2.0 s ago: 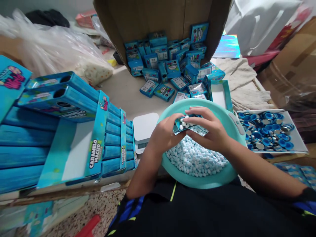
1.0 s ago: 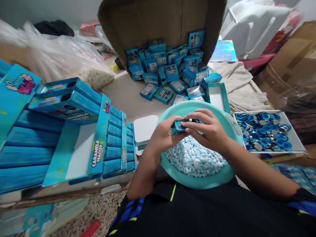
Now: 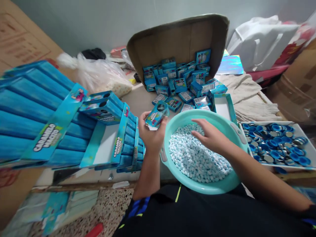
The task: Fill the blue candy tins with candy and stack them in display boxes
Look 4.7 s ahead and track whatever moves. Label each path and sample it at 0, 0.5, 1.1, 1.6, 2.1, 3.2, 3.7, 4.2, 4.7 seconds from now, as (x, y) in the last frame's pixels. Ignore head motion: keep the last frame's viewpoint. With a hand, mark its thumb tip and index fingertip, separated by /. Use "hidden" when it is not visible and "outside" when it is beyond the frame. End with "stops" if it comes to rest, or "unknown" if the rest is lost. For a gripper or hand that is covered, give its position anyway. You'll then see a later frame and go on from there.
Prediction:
blue candy tin: (156, 115) (150, 128) (151, 131) (151, 131) (151, 131) (151, 131) (151, 131) (151, 131) (154, 121)
left hand: (166, 117)/(152, 113) (157, 129)/(147, 125) (207, 166)/(205, 163) (204, 169)/(203, 167) (202, 171)/(204, 165) (200, 169)/(203, 168) (201, 168)/(205, 165) (200, 166)/(206, 166) (156, 122)/(159, 119)
right hand: (192, 132)/(191, 121) (197, 163)/(192, 154) (203, 155)/(202, 156) (204, 158)/(200, 155) (204, 157)/(203, 156) (202, 154)/(201, 155) (204, 160)/(203, 158) (204, 160)/(204, 159) (206, 155)/(204, 159)

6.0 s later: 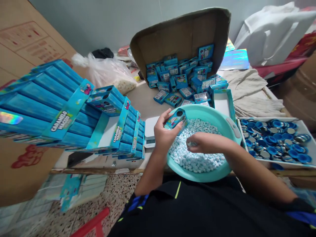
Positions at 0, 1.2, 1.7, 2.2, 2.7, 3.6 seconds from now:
blue candy tin: (176, 119) (192, 132) (190, 131) (185, 126) (180, 119) (153, 121)
left hand: (182, 122)/(170, 108) (195, 141)/(194, 129) (195, 139)/(193, 130) (191, 132)/(187, 126) (183, 125)/(179, 123) (154, 122)/(152, 122)
right hand: (189, 150)/(191, 152) (197, 117)/(197, 120) (195, 118)/(193, 123) (193, 121)/(190, 116) (192, 118)/(187, 116) (193, 149)/(193, 148)

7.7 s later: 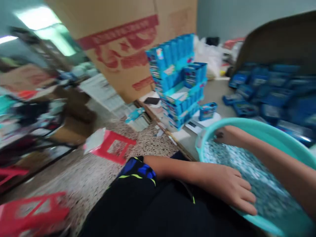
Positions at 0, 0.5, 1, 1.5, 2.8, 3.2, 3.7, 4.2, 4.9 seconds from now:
blue candy tin: (208, 111) (208, 111) (208, 111) (210, 105) (233, 99) (240, 108) (237, 109) (239, 107) (235, 105)
left hand: (246, 203)/(245, 207) outside (225, 219)/(216, 212) (187, 177)/(207, 183) (237, 96)/(229, 86) (244, 114)/(245, 92) (243, 111)/(244, 94) (241, 112)/(244, 99) (240, 106)/(237, 95)

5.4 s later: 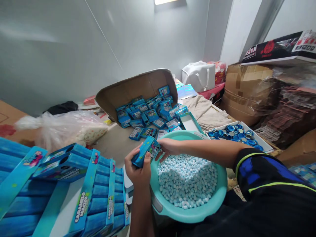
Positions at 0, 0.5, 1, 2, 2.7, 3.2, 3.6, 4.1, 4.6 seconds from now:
blue candy tin: (147, 151) (146, 152) (134, 160) (136, 179) stops
left hand: (149, 153)/(139, 151) (146, 154)/(138, 152) (138, 163)/(124, 159) (183, 217)/(182, 213) (164, 212)/(163, 203) (153, 196)/(152, 197) (148, 199)/(148, 202) (151, 209)/(151, 211) (143, 184)/(135, 179)
right hand: (149, 141)/(150, 152) (152, 138)/(152, 153) (153, 153)/(156, 158) (181, 172)/(175, 173) (177, 161)/(178, 162) (177, 167)/(178, 166) (174, 167)/(175, 167) (181, 176)/(175, 172) (180, 173)/(177, 172)

